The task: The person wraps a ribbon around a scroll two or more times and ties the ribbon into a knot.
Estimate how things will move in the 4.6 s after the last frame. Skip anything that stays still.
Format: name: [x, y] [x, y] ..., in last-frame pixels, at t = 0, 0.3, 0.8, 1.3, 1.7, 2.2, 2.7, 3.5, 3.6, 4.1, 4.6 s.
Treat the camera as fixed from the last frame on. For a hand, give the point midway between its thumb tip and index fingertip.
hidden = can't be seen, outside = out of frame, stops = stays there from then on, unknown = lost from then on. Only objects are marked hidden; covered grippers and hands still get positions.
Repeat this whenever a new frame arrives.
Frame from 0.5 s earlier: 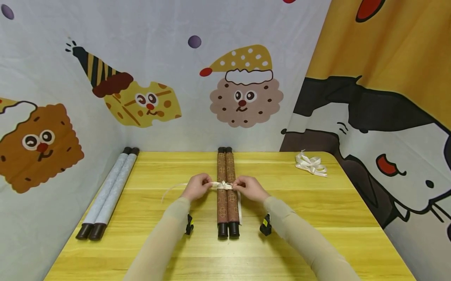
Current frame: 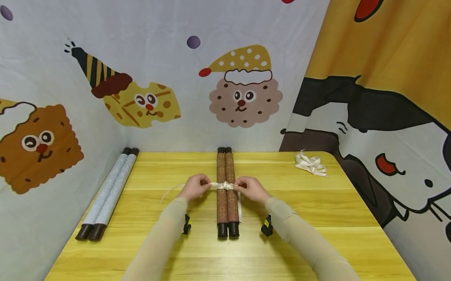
left hand: [212, 186] [213, 182] [221, 182] [221, 186] [217, 184] [216, 184] [213, 184] [205, 185] stops

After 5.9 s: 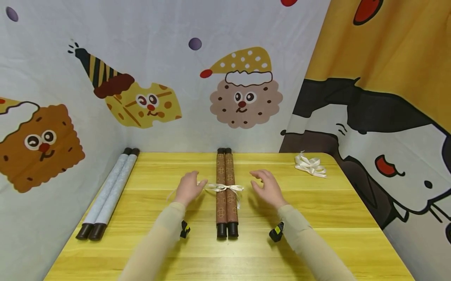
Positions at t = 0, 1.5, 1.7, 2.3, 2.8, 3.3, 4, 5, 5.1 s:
left hand: [203, 177] [228, 187] [228, 187] [228, 187] [228, 187] [218, 179] [215, 182] [214, 189] [213, 187]
right hand: [252, 178] [241, 198] [241, 198] [258, 203] [268, 202] [257, 194] [238, 183] [241, 188] [242, 187]

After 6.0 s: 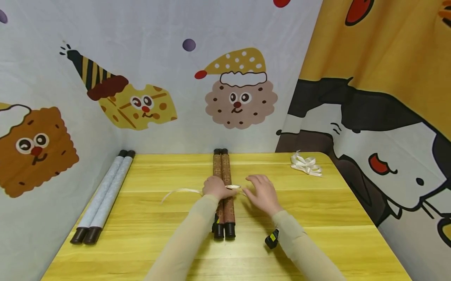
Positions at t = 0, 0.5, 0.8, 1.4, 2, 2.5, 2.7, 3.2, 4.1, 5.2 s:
brown patterned scroll: [223, 194] [222, 193] [217, 192] [168, 178] [140, 193] [139, 194] stops
cream ribbon with bow: [230, 187] [229, 187] [224, 188] [174, 177] [147, 189] [146, 191] [146, 191] [140, 191] stops
left hand: [228, 187] [228, 189] [222, 190] [173, 179] [144, 194] [141, 196] [142, 195] [148, 185] [168, 186] [204, 187]
right hand: [246, 185] [251, 188] [253, 186] [263, 185] [274, 182] [291, 175] [297, 174] [307, 173] [318, 178] [298, 179]

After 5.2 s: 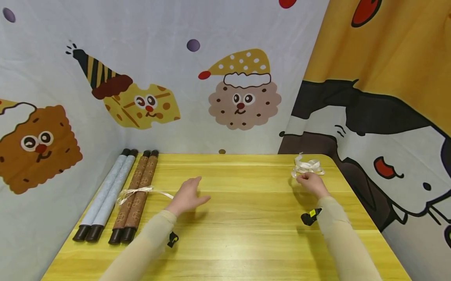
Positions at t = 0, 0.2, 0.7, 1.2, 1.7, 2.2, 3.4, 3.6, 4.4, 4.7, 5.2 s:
long cream ribbon: [307, 168] [304, 168] [300, 171] [293, 180] [289, 184] [284, 186] [244, 188] [244, 187] [243, 189] [243, 194] [244, 193]
left hand: [206, 187] [215, 186] [234, 184] [243, 181] [240, 182] [238, 181] [213, 173] [203, 173] [181, 182] [181, 189] [175, 196]
right hand: [301, 181] [289, 176] [267, 177] [250, 183] [246, 182] [241, 182] [251, 193] [257, 192] [280, 193] [279, 194] [276, 193]

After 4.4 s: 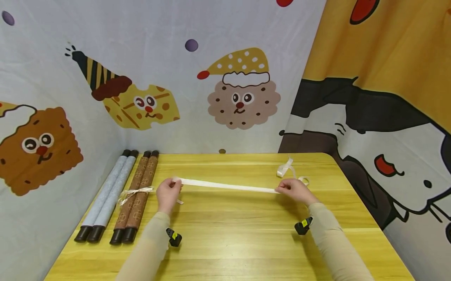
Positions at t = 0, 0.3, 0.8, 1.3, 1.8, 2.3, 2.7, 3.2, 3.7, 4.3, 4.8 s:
light blue scroll: [111, 193] [111, 193] [111, 193] [111, 193] [111, 193] [111, 193] [110, 191] [109, 192] [112, 191] [125, 169] [169, 168]
left hand: [181, 182] [181, 189] [175, 196] [169, 183] [138, 177] [114, 187] [113, 199] [108, 208] [109, 208] [122, 184] [166, 180]

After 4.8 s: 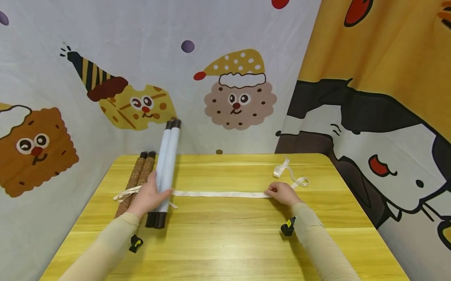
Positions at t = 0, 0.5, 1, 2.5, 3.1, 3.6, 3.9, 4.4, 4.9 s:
light blue scroll: [166, 169] [194, 178] [210, 185] [221, 192] stops
left hand: [162, 180] [192, 186] [209, 191] [224, 194] [194, 187] [179, 194] [177, 193] [172, 188] [156, 181]

